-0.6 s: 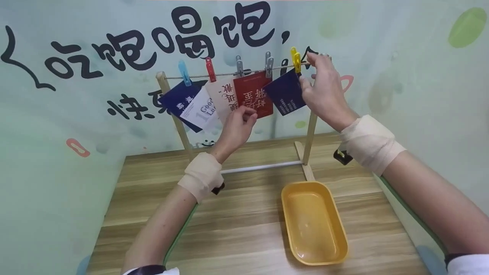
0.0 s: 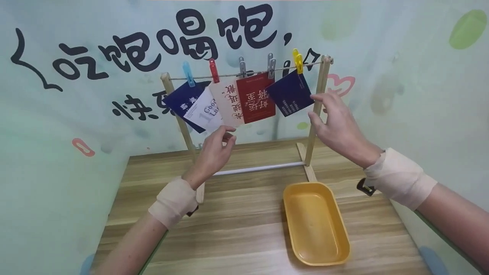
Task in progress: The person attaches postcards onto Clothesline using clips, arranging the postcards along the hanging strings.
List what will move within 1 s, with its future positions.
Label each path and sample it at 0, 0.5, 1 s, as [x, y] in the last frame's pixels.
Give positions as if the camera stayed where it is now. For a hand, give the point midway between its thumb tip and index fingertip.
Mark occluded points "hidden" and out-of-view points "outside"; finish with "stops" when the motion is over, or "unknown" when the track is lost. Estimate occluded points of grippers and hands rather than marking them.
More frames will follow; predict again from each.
left hand: [234, 129] [208, 146] [174, 167]
right hand: [309, 99] [325, 123] [341, 139]

